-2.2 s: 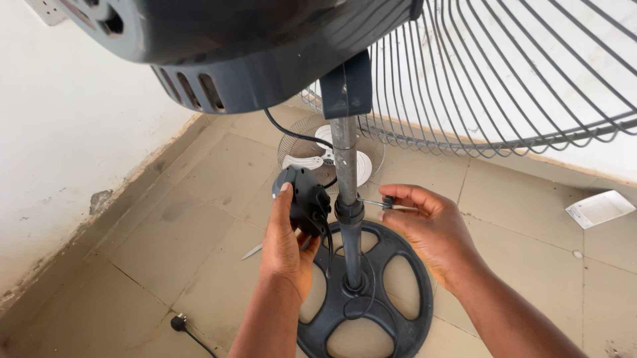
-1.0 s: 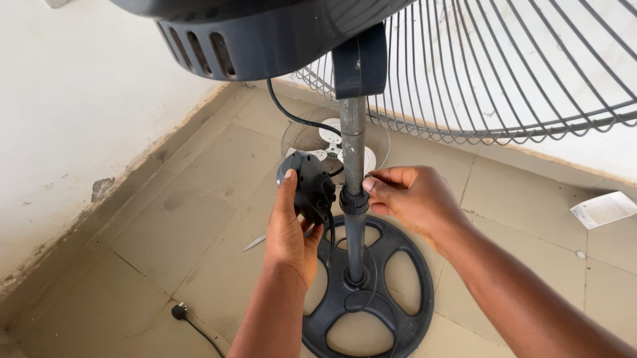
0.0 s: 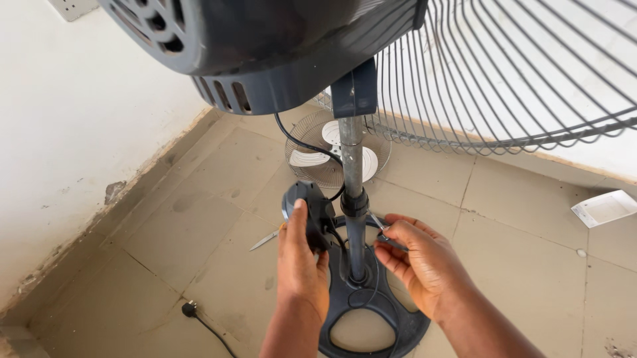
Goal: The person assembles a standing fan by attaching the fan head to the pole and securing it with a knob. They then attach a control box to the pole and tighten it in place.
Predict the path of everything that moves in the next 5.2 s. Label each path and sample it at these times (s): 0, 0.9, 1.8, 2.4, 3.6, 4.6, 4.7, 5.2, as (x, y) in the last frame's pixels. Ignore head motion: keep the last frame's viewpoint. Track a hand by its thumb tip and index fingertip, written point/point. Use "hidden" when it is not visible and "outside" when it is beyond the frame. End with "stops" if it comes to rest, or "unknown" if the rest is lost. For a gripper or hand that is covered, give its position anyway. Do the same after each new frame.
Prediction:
black fan control box: (310, 213) (326, 236) (350, 196) (374, 190) (413, 210) (392, 200) stops
black knob with metal screw: (385, 234) (386, 230) (315, 207) hidden (335, 190) (345, 194) stops
left hand: (294, 205)/(302, 207) (373, 233)/(379, 226) (310, 203)/(314, 206) (345, 188)/(352, 181) (343, 200)/(341, 179) (343, 205)/(344, 185) stops
right hand: (390, 227)/(385, 220) (384, 243)/(388, 230) (388, 201)/(398, 186) (358, 196)/(371, 181) (404, 231)/(404, 212) (381, 229)/(385, 194) (384, 229)/(391, 188) (385, 227)/(389, 193)

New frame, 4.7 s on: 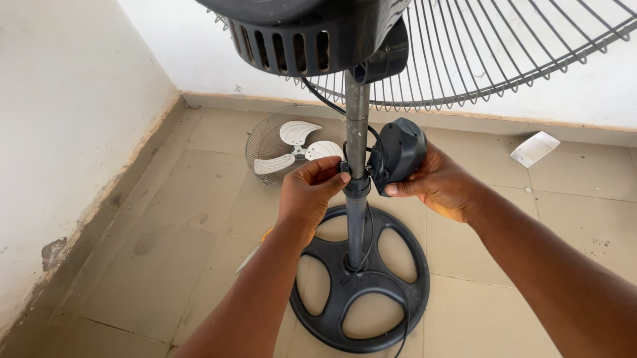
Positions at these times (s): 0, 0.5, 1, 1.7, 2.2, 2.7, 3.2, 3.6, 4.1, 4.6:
black fan control box: (399, 154) (401, 154) (389, 150) (383, 149) stops
left hand: (346, 177)/(339, 161) (342, 177)/(338, 159) (345, 183)/(342, 160) (330, 170)/(324, 153) (333, 180)/(324, 152) (337, 184)/(337, 167) (330, 174)/(331, 169) (332, 170)/(322, 162) (341, 170)/(338, 161) (339, 178)/(336, 166)
right hand: (392, 190)/(387, 150) (395, 187)/(387, 155) (385, 186)/(382, 143) (375, 196)/(380, 136) stops

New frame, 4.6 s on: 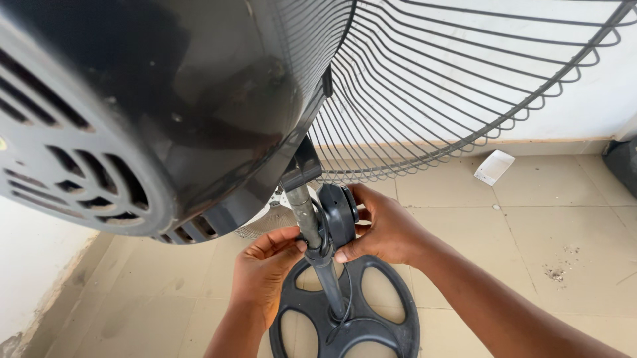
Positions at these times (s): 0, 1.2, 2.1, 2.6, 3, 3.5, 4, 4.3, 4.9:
left hand: (302, 245)/(298, 232) (297, 227)/(295, 246) (297, 232)/(301, 244) (297, 223)/(301, 252) (297, 226)/(306, 250) (298, 250)/(298, 233) (294, 232)/(307, 253) (283, 230)/(305, 268) (291, 230)/(301, 266)
right hand: (339, 262)/(336, 195) (339, 261)/(333, 193) (338, 261)/(326, 191) (308, 262)/(343, 190) (303, 237)/(350, 200) (298, 241)/(346, 205) (293, 230)/(348, 206) stops

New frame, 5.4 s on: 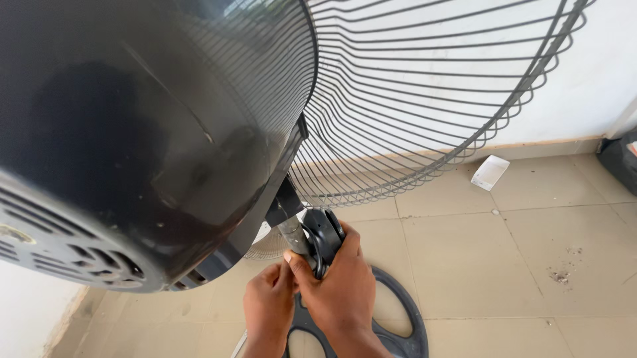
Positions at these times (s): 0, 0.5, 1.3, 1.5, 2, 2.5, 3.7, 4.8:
black fan control box: (323, 239) (321, 243) (326, 240) (325, 244) (334, 231) (334, 232) (324, 245) (367, 273)
left hand: (288, 258)/(298, 273) (272, 257)/(293, 275) (291, 277)/(291, 259) (294, 277)/(287, 261) (290, 268)/(296, 264) (297, 273)/(293, 260) (288, 250)/(297, 279) (299, 275)/(291, 252)
right hand: (286, 255)/(336, 223) (287, 262)/(338, 227) (297, 273)/(338, 224) (322, 282)/(334, 226) (334, 262)/(334, 231) (333, 263)/(342, 225) (335, 285)/(322, 220) (368, 273)/(382, 258)

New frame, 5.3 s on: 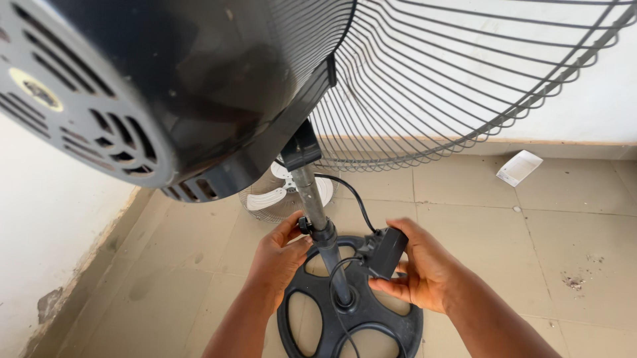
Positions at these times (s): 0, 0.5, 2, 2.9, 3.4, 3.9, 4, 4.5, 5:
black fan control box: (384, 254) (368, 222) (347, 220) (371, 215) (364, 216) (424, 242) (431, 240) (362, 214) (355, 204)
right hand: (388, 224)/(379, 242) (370, 239)/(369, 230) (338, 220)/(348, 200) (369, 231)/(377, 185) (346, 238)/(370, 191) (408, 267)/(424, 218) (419, 264)/(425, 214) (352, 247)/(357, 184) (345, 236)/(351, 178)

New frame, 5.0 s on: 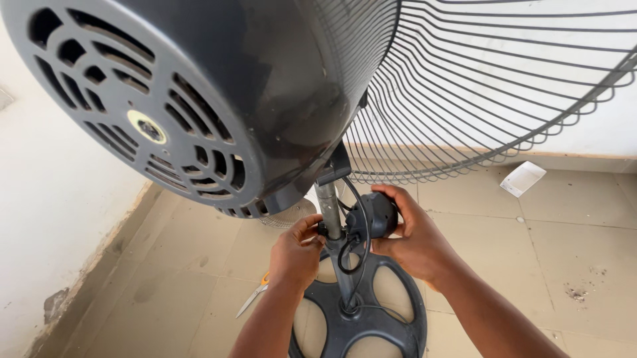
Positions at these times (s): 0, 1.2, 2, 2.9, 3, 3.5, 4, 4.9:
black fan control box: (373, 216) (360, 212) stops
left hand: (321, 238)/(318, 217) (324, 242)/(321, 220) (320, 241)/(319, 224) (316, 210)/(317, 244) (319, 209)/(318, 243) (322, 226)/(325, 239) (316, 227)/(323, 220) (299, 206)/(321, 250)

